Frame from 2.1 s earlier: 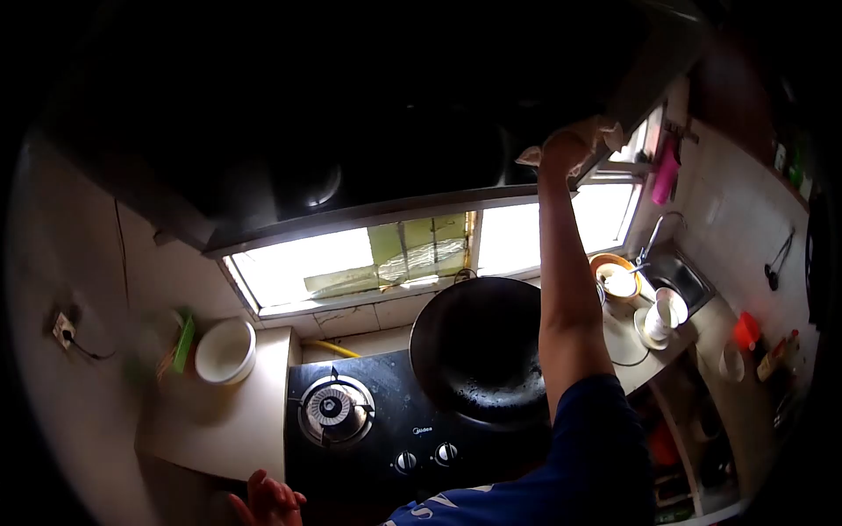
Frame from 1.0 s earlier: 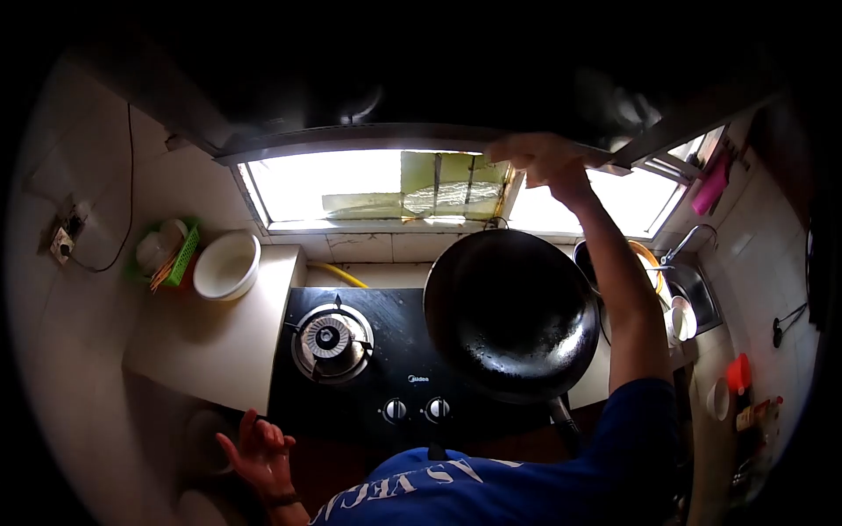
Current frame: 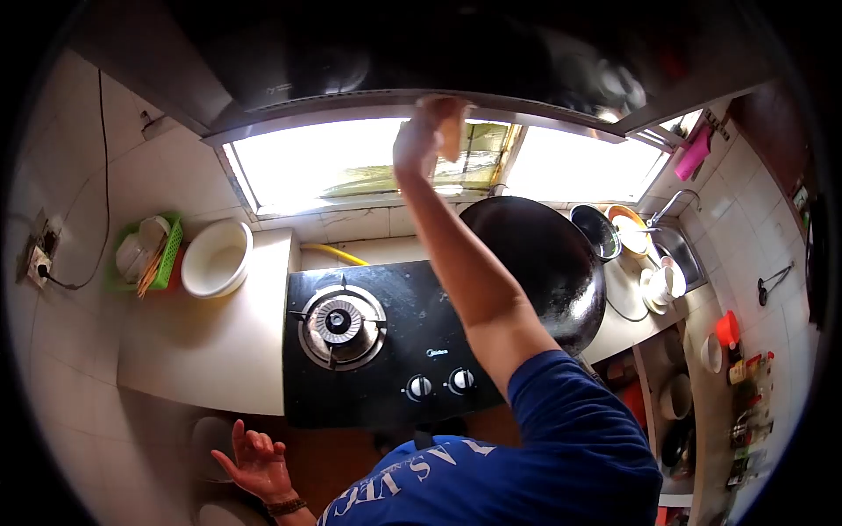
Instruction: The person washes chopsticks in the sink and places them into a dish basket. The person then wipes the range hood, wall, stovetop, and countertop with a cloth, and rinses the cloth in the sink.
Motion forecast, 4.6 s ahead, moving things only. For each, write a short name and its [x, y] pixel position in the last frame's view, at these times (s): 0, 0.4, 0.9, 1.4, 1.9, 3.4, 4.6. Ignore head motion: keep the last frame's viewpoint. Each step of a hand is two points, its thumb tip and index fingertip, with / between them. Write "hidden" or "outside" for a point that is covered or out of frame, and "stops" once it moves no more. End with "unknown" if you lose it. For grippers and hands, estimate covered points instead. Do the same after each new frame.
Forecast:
white cleaning cloth: [445, 125] [274, 144] hidden [705, 98] [670, 128] [458, 124] [187, 212]
left hand: [213, 451]/[237, 419] [198, 433]/[222, 400] [258, 386]/[297, 345] [367, 367]/[408, 340] [371, 391]/[407, 360] [216, 425]/[236, 406] [207, 416]/[233, 396]
right hand: [418, 118]/[450, 98] [336, 105]/[319, 99] unknown

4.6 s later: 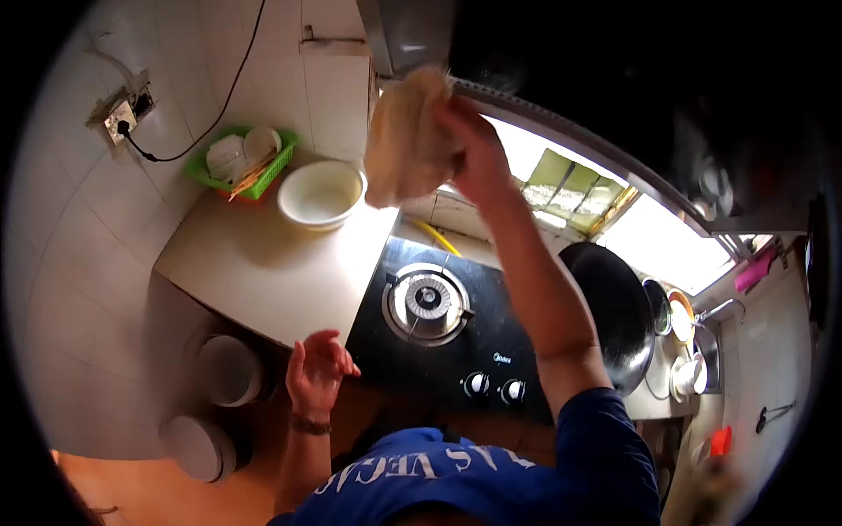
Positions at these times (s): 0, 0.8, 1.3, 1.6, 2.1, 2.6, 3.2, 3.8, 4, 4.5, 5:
white cleaning cloth: [408, 138] [409, 13] outside outside [399, 56] [374, 187] [630, 227] [576, 241] [570, 234] [456, 193] [389, 177]
left hand: [295, 341]/[336, 331] [242, 313]/[273, 305] [216, 317]/[241, 304] [232, 310]/[257, 299] [227, 320]/[252, 310] [264, 308]/[292, 302] [285, 312]/[312, 304] [296, 300]/[319, 295] [286, 295]/[307, 289] [278, 295]/[297, 287] [281, 304]/[303, 298]
right hand: [455, 103]/[430, 91] [385, 33]/[390, 7] outside outside [401, 70]/[400, 61] [379, 163]/[373, 158] [640, 208]/[635, 208] [580, 217]/[581, 219] [542, 221]/[546, 223] [423, 184]/[430, 184] [394, 161]/[389, 158]

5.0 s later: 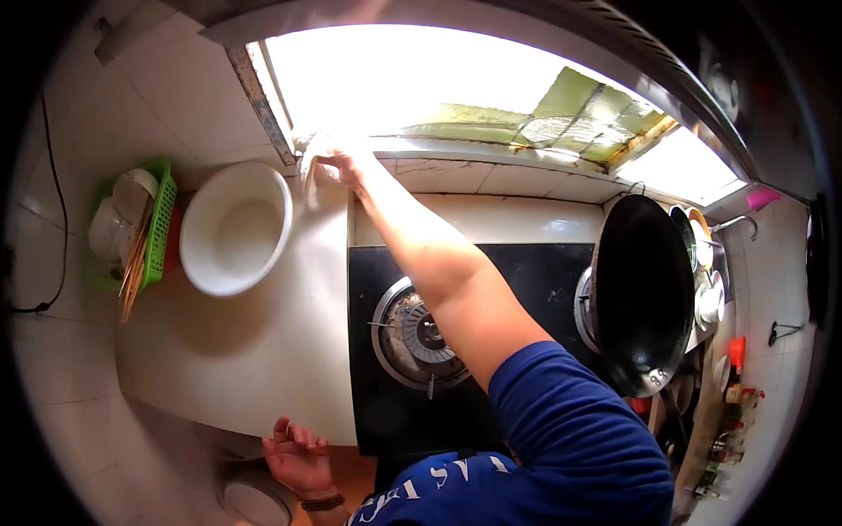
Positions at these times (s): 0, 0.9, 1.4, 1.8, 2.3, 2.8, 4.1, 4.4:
white cleaning cloth: [316, 164] [421, 52] [299, 126] [384, 146] [533, 209] [441, 204] [517, 214] [475, 196]
left hand: [264, 439]/[282, 418] [272, 411]/[294, 396] [267, 413]/[287, 395] [266, 435]/[284, 415] [252, 422]/[271, 400] [260, 406]/[275, 386] [264, 416]/[275, 397] [263, 413]/[276, 395]
right hand: [315, 138]/[306, 133] [450, 20]/[434, 15] [305, 130]/[306, 115] [380, 139]/[379, 140] [518, 180]/[527, 178] [445, 197]/[443, 195] [519, 225]/[517, 227] [488, 187]/[482, 182]

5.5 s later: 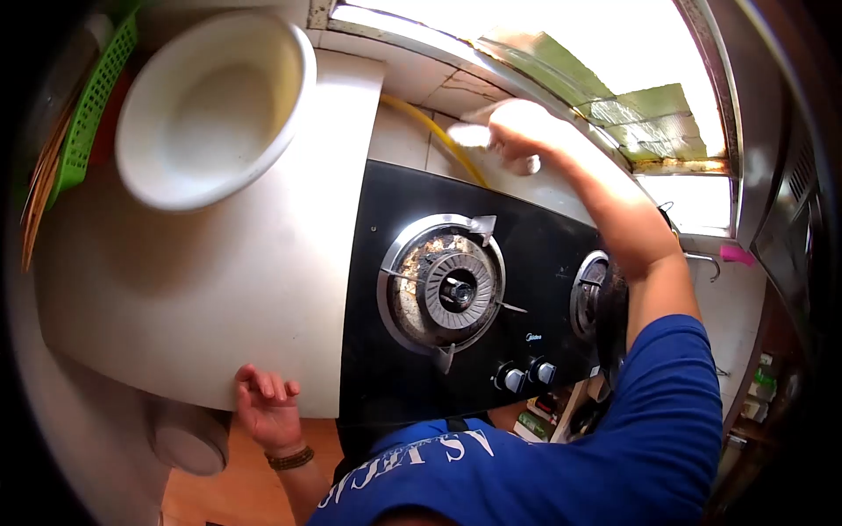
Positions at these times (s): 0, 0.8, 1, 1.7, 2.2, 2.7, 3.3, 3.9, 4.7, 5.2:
white cleaning cloth: [493, 142] [411, 152] [510, 134] [452, 147] [553, 182] [508, 159] [562, 198] [511, 148] [458, 132] [563, 164]
left hand: [238, 389]/[246, 367] [248, 385]/[253, 363] [248, 385]/[252, 365] [244, 383]/[249, 361] [251, 381]/[255, 363] [257, 377]/[263, 359] [253, 374]/[260, 355] [262, 369]/[268, 355] [268, 369]/[277, 353] [267, 366]/[277, 353]
right hand: [501, 149]/[498, 144] [422, 164]/[415, 162] [509, 134]/[500, 124] [461, 167]/[454, 154] [550, 195]/[550, 184] [503, 164]/[500, 146] [560, 196]/[559, 198] [532, 126]/[530, 134] [473, 157]/[454, 138] [560, 145]/[568, 146]

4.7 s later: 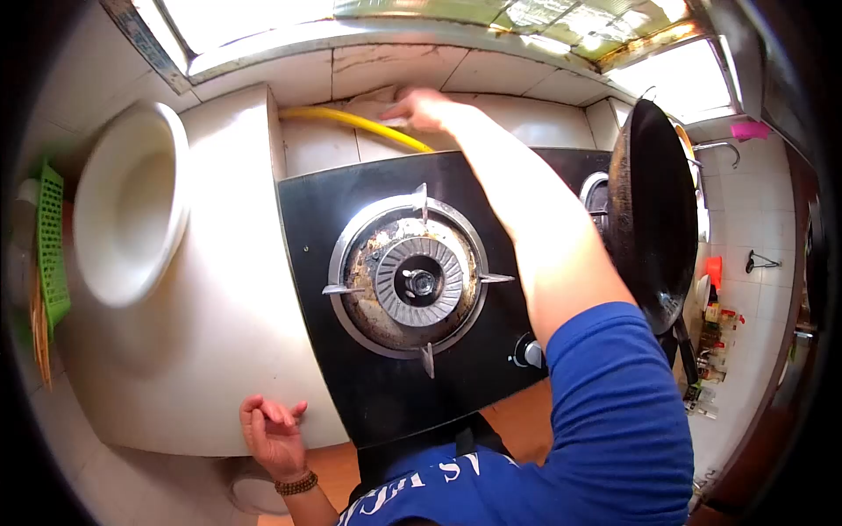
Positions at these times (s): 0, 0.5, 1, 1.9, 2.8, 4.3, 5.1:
white cleaning cloth: [382, 108] [509, 91] [292, 199] [412, 477] [232, 127] [127, 199] [318, 495]
white plastic basin: [130, 204] [130, 204] [130, 204] [130, 204] [156, 350] [163, 478] [175, 386]
left hand: [254, 413]/[256, 397] [254, 410]/[256, 396] [254, 415]/[258, 399] [205, 451]/[217, 429] [156, 427]/[160, 407] [207, 515]/[202, 505] [172, 453]/[186, 439]
right hand: [408, 125]/[381, 115] [495, 72]/[507, 69] [256, 244]/[262, 240] [420, 468]/[416, 456] [184, 166]/[185, 125] [113, 215]/[105, 205] [336, 484]/[315, 470]

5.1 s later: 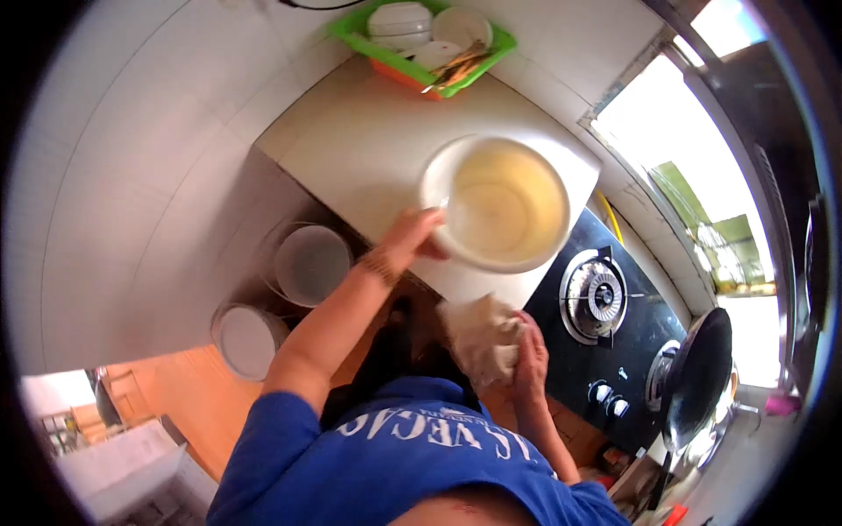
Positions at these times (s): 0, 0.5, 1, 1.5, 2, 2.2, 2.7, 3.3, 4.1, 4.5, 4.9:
white cleaning cloth: [480, 337] [451, 210] [349, 81] [358, 167] [545, 395] [564, 387] [653, 334] [651, 338] [658, 316] [624, 365] [542, 333]
white plastic basin: [495, 204] [529, 168] stops
left hand: [440, 215]/[446, 224] [420, 143]/[413, 137] [297, 214]/[305, 215] [320, 247]/[325, 248] [438, 355]/[442, 354] [483, 392]/[484, 393] [539, 363]/[537, 367] [549, 359]/[543, 367] [550, 357]/[544, 367] [549, 363]/[543, 371] [512, 370]/[516, 378]
right hand: [526, 328]/[516, 315] [421, 209]/[426, 179] [322, 86]/[326, 70] [336, 186]/[331, 162] [545, 403]/[557, 393] [545, 378]/[559, 369] [642, 324]/[649, 315] [631, 330]/[658, 316] [650, 300]/[653, 292] [627, 342]/[626, 332] [508, 333]/[518, 317]

